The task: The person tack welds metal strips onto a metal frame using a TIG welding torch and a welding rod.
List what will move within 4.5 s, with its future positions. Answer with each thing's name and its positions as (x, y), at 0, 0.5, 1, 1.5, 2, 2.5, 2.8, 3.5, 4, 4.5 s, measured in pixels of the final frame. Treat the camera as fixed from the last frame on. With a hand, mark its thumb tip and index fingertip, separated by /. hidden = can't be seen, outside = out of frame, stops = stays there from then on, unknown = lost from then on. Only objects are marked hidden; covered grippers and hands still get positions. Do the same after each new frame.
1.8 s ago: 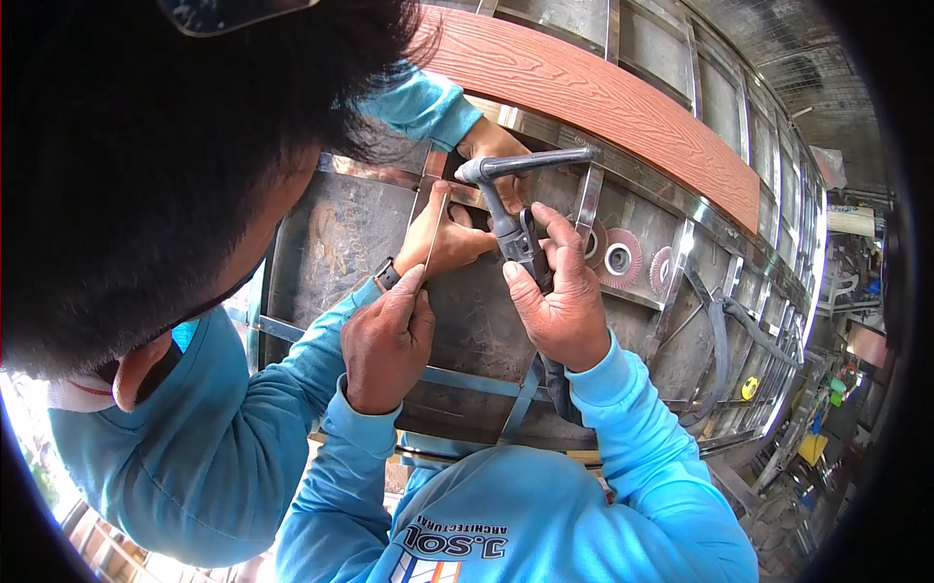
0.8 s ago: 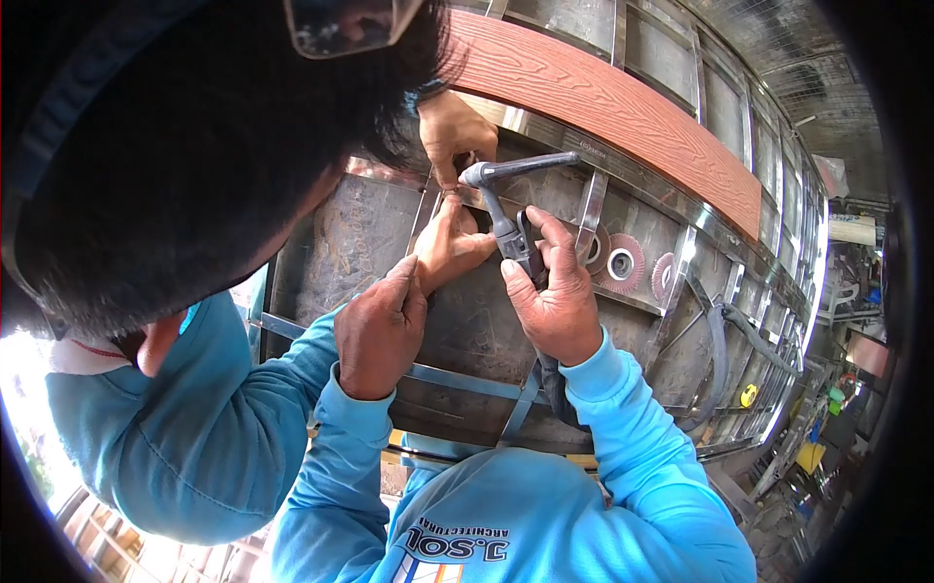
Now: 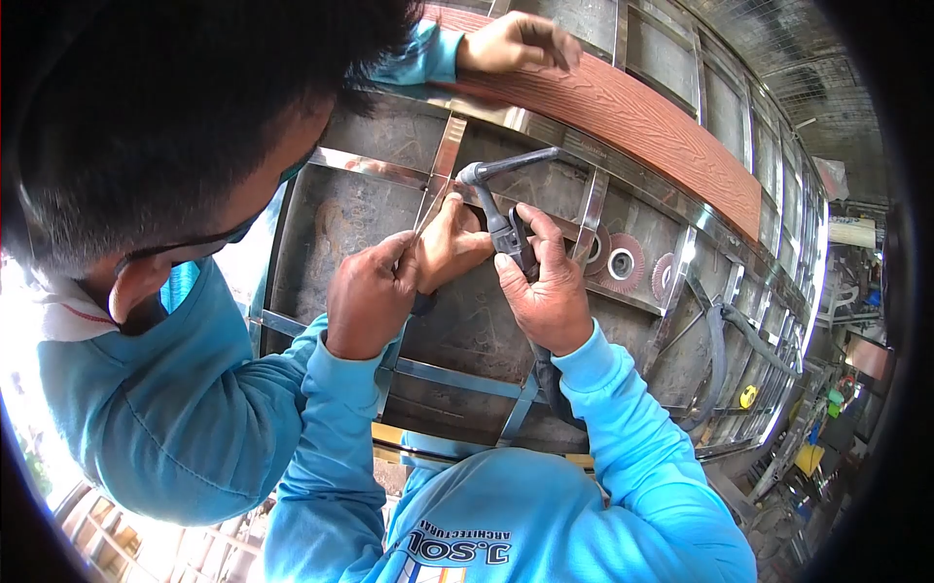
black TIG welding torch: (501, 229) (492, 221) (490, 221) (488, 222) (488, 221) (489, 221) (485, 222) (767, 408) (737, 560) (769, 524)
thin metal welding rod: (428, 213) (428, 214) (428, 214) (427, 215) (429, 215) (430, 214) (428, 214) (584, 393) (641, 444) (646, 439)
left hand: (414, 252)/(413, 237) (416, 242)/(415, 231) (418, 243)/(415, 231) (420, 244)/(416, 231) (420, 244)/(418, 231) (420, 242)/(418, 229) (419, 246)/(418, 232) (547, 435)/(557, 415) (617, 469)/(621, 454) (629, 460)/(625, 452)
right hand: (503, 263)/(523, 209) (493, 249)/(508, 201) (489, 245)/(505, 198) (488, 247)/(498, 201) (488, 247)/(500, 200) (489, 248)/(504, 200) (487, 247)/(498, 202) (761, 438)/(783, 404) (739, 568)/(746, 563) (757, 558)/(759, 564)

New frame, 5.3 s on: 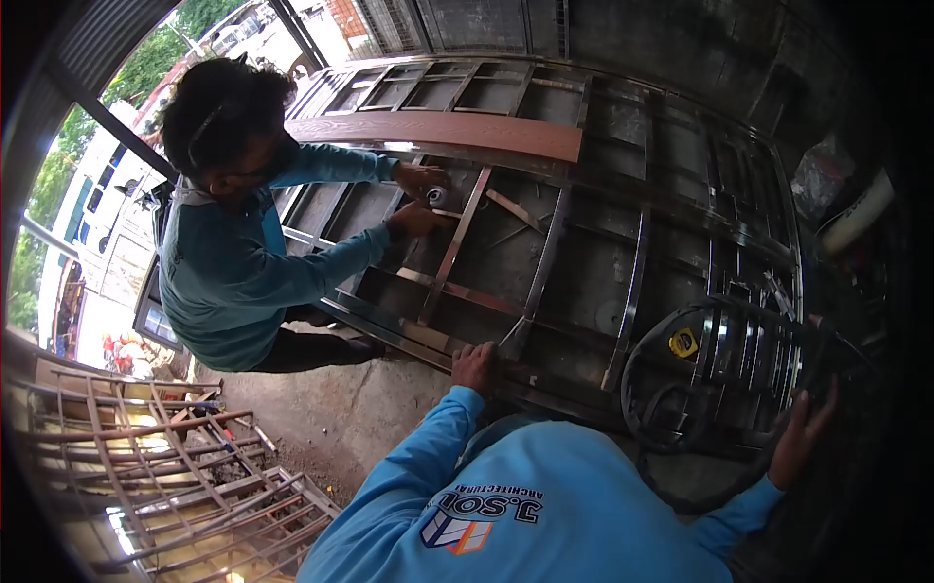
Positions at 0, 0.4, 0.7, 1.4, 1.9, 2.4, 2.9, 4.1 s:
black TIG welding torch: (814, 376) (766, 386) (730, 401) (698, 396) stops
right hand: (808, 395)/(829, 376) (759, 401)/(780, 377) (723, 416)/(741, 397) (692, 414)/(707, 393) stops

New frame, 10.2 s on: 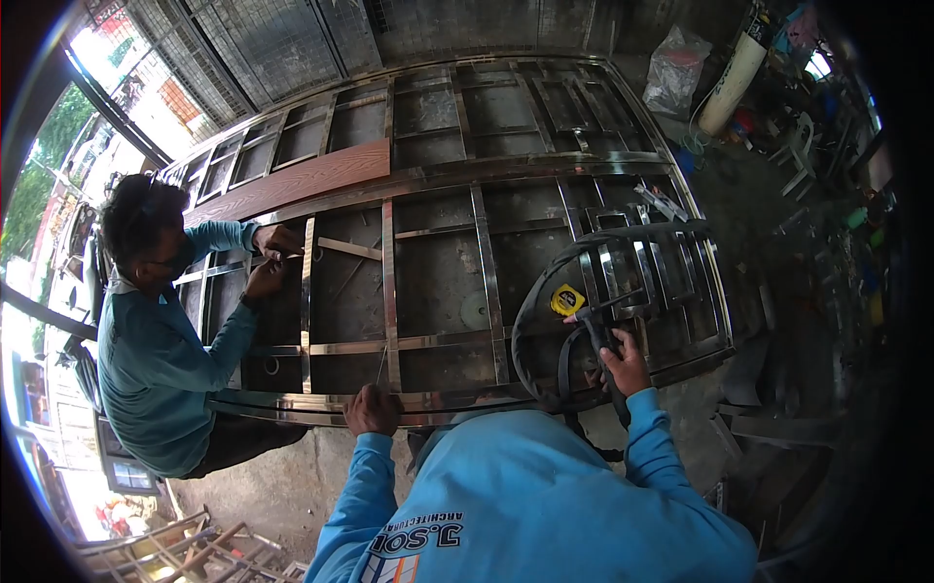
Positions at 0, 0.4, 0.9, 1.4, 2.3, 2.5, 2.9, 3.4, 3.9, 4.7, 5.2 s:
black TIG welding torch: (600, 335) (598, 335) (598, 334) (597, 333) (599, 332) (599, 332) (599, 332) (598, 332) (599, 332) (602, 275) (345, 215)
thin metal welding rod: (381, 367) (381, 368) (382, 367) (381, 367) (382, 367) (382, 367) (381, 367) (380, 367) (381, 365) (334, 336) (299, 274)
left hand: (384, 393)/(378, 395) (387, 395)/(377, 394) (386, 395)/(378, 395) (387, 393)/(378, 395) (386, 394)/(378, 394) (386, 395)/(378, 395) (386, 394)/(378, 394) (386, 395)/(377, 395) (385, 395)/(377, 394) (336, 360)/(334, 351) (303, 291)/(301, 284)
right hand: (603, 352)/(615, 330) (603, 351)/(615, 330) (603, 352)/(614, 329) (602, 350)/(613, 328) (602, 350)/(613, 328) (603, 349)/(612, 329) (602, 350)/(613, 328) (602, 348)/(612, 328) (603, 346)/(612, 328) (601, 294)/(620, 265) (346, 233)/(354, 196)

